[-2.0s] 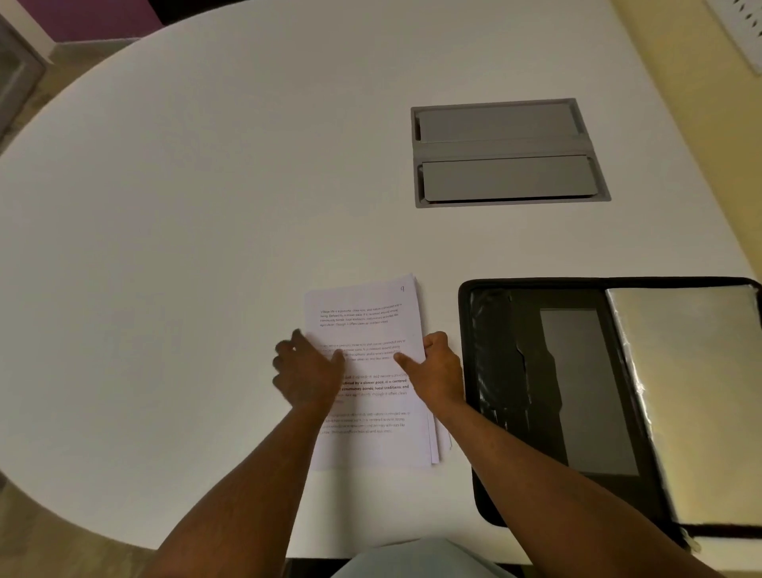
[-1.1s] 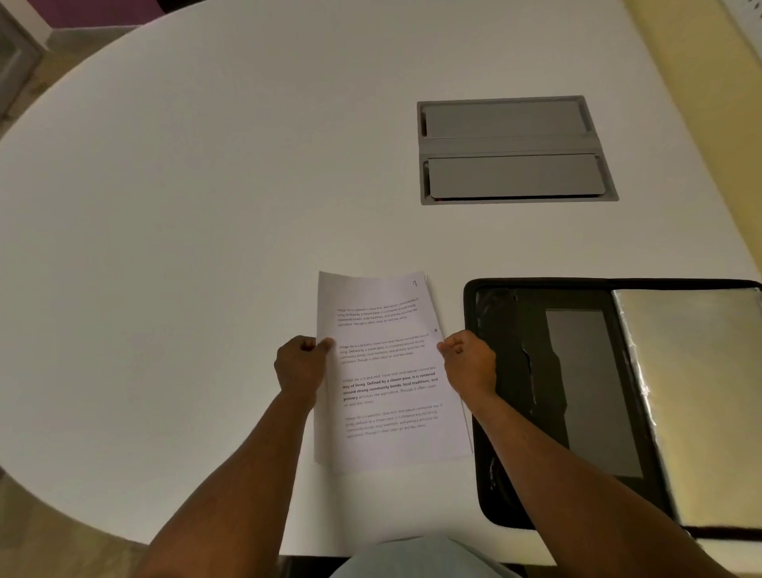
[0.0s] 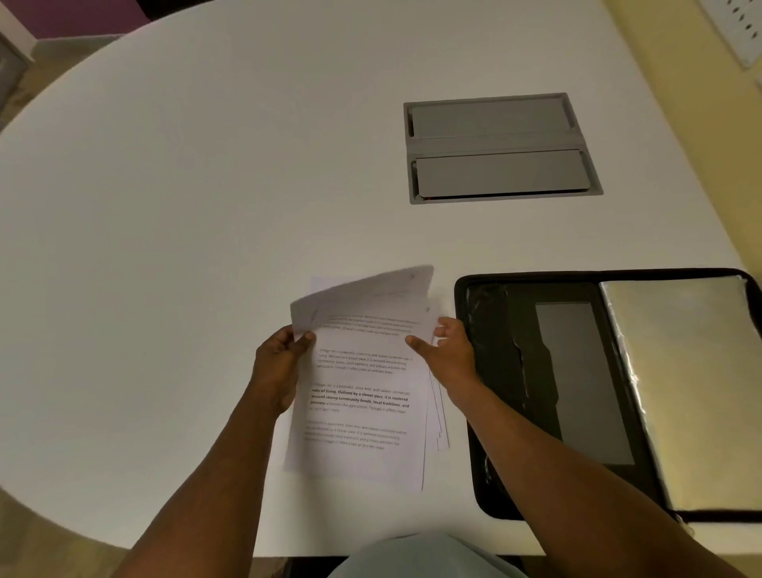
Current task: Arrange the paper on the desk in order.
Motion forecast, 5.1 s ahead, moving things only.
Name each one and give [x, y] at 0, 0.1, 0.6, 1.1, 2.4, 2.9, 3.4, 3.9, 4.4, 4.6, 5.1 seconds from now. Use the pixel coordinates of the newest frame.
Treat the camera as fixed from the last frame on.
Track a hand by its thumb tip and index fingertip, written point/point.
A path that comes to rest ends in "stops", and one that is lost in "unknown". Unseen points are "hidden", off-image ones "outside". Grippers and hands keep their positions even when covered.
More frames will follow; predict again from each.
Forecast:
printed sheet numbered 1: hidden hidden [387, 364] [371, 356] [324, 186] [261, 166] [239, 167] [236, 160] stops
printed sheet numbered 3: hidden hidden [278, 289] [252, 294] hidden [258, 292] stops
printed sheet numbered 4: hidden hidden hidden hidden [405, 384] [405, 384] [405, 384] [405, 384] [405, 384] [405, 384] [381, 371]
printed sheet numbered 9: [361, 387] [363, 391] [290, 388] [259, 392] stops
left hand: [311, 337]/[312, 325] [316, 340]/[317, 325] [225, 359]/[229, 350] [208, 351]/[180, 343] [275, 204]/[276, 200] [218, 171]/[217, 150] [197, 174]/[203, 168] [220, 172]/[197, 160] [308, 263]/[299, 248] [324, 312]/[312, 295] [338, 359]/[322, 329]
right hand: [410, 338]/[438, 319] [416, 338]/[435, 323] [398, 345]/[428, 335] [415, 331]/[426, 342] [366, 181]/[387, 155] [292, 163]/[296, 153] [266, 165]/[278, 158] [252, 169]/[273, 146] [359, 253]/[370, 243] [401, 303]/[411, 283] [402, 342]/[422, 326]

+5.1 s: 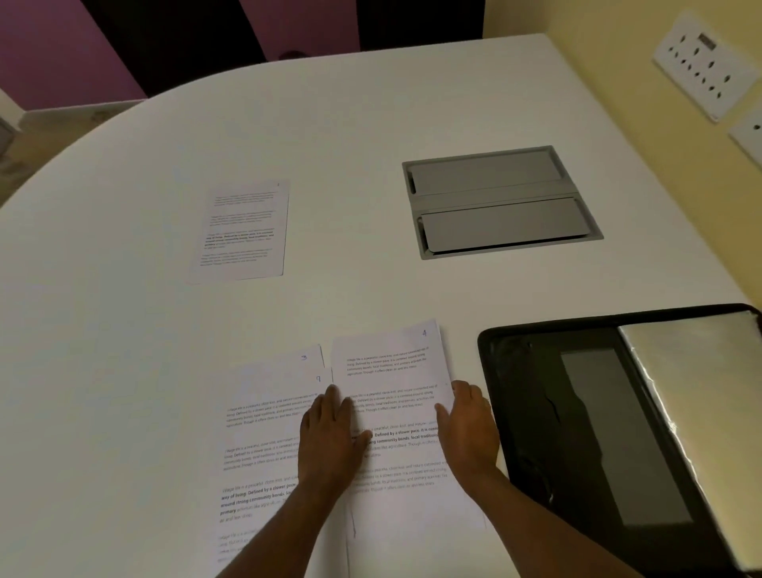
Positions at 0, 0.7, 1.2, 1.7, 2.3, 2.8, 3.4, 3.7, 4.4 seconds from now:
printed sheet numbered 2: hidden [430, 408] [428, 407] [426, 408] [427, 403] [428, 405] hidden hidden [512, 252]
printed sheet numbered 4: [399, 427] [383, 434] stops
left hand: [369, 430]/[347, 398] [388, 393]/[376, 403] [385, 389]/[374, 386] [398, 381]/[382, 376] [422, 398]/[377, 366] [421, 396]/[381, 367] [421, 395]/[375, 368] [421, 395]/[376, 367] [456, 427]/[380, 376]
right hand: [434, 406]/[451, 387] [442, 411]/[467, 393] [433, 387]/[452, 368] [432, 379]/[453, 342] [426, 386]/[447, 349] [436, 366]/[442, 372] [411, 429]/[429, 360] [432, 375]/[441, 354] [573, 216]/[562, 234]

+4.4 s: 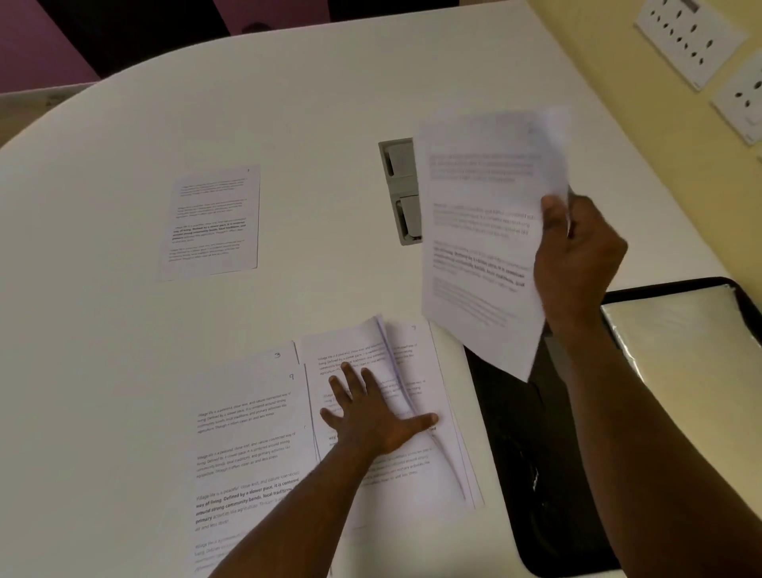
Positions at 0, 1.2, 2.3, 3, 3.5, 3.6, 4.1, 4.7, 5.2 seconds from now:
printed sheet numbered 2: [488, 238] [309, 215] [303, 207] stops
printed sheet numbered 3: [250, 360] [250, 360] [250, 360] [250, 360] [250, 360] [250, 360] [250, 360] [255, 368] [281, 272]
printed sheet numbered 4: [375, 423] [391, 414] stops
left hand: [439, 417]/[362, 368] [278, 226]/[256, 200] [283, 224]/[263, 209] [389, 443]/[378, 412] [393, 440]/[378, 405] [369, 430]/[352, 400] [261, 429]/[213, 399] [261, 436]/[215, 403] [248, 386]/[217, 371]
right hand: [551, 198]/[540, 217] [339, 196]/[345, 174] [333, 202]/[351, 187] [433, 399]/[439, 378] [428, 406]/[447, 379] [419, 402]/[432, 378] [297, 360]/[302, 346] [265, 330]/[271, 333] [330, 163]/[333, 166]

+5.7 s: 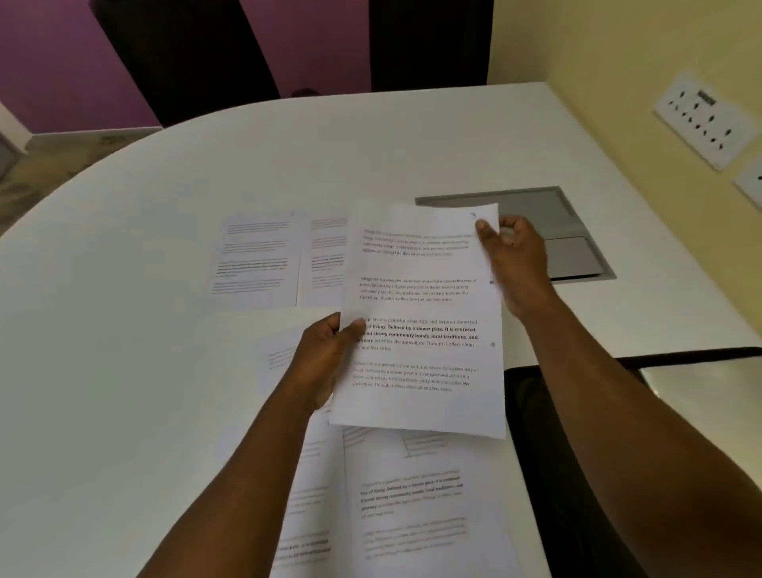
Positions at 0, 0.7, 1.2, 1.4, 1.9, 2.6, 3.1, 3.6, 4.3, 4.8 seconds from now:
printed sheet numbered 3: [419, 319] [439, 253] [430, 241] stops
printed sheet numbered 4: [423, 495] [423, 495] [423, 495] [423, 495] [423, 495] [423, 495] [411, 475] [444, 436] [465, 442] [516, 380]
left hand: [363, 325]/[369, 318] [405, 257]/[386, 231] [399, 246]/[393, 234] [399, 245]/[393, 236] [410, 323]/[404, 313] [412, 506]/[389, 451] [409, 516]/[388, 458] [404, 508]/[376, 451] [402, 453]/[387, 433] [471, 381]/[460, 361]
right hand: [478, 222]/[491, 222] [476, 241]/[482, 234] [464, 233]/[469, 225] [462, 230]/[469, 222] [463, 309]/[465, 302] [456, 468]/[470, 437] [450, 455]/[466, 450] [500, 408]/[502, 418] [521, 423]/[519, 446] [612, 366]/[594, 379]

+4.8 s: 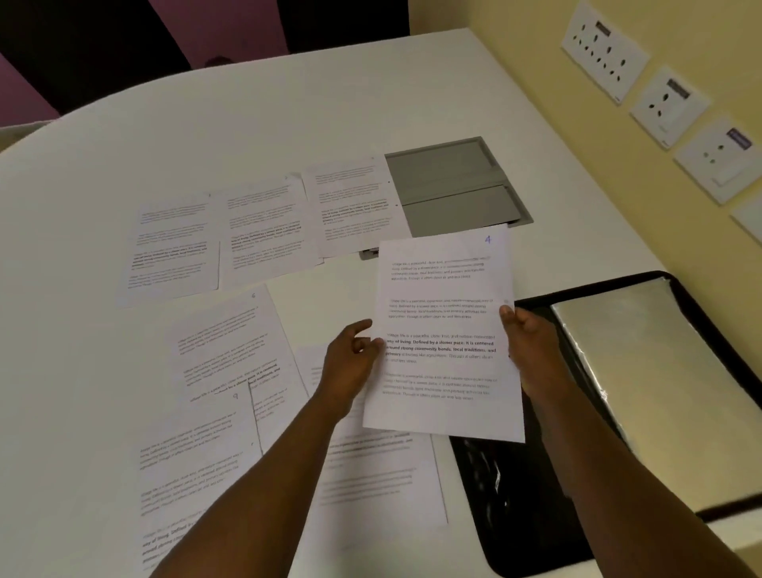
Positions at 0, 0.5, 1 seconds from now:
printed sheet numbered 4: [443, 334] [439, 256] [429, 216]
left hand: [378, 339]/[369, 322] [406, 237]/[411, 229] [412, 198]/[404, 186]
right hand: [504, 307]/[490, 321] [491, 219]/[496, 206] [472, 178]/[475, 168]

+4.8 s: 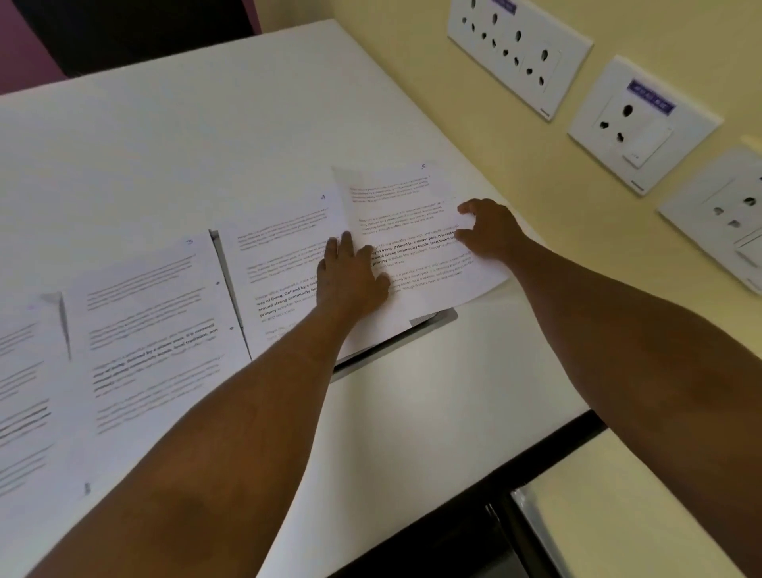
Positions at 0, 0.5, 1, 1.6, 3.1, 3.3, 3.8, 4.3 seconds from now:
left hand: [385, 272]/[366, 241] [385, 293]/[357, 255] [314, 556]/[278, 477] outside outside outside outside unknown
right hand: [458, 231]/[461, 207] [445, 253]/[462, 227] [399, 471]/[419, 401] outside outside outside outside outside

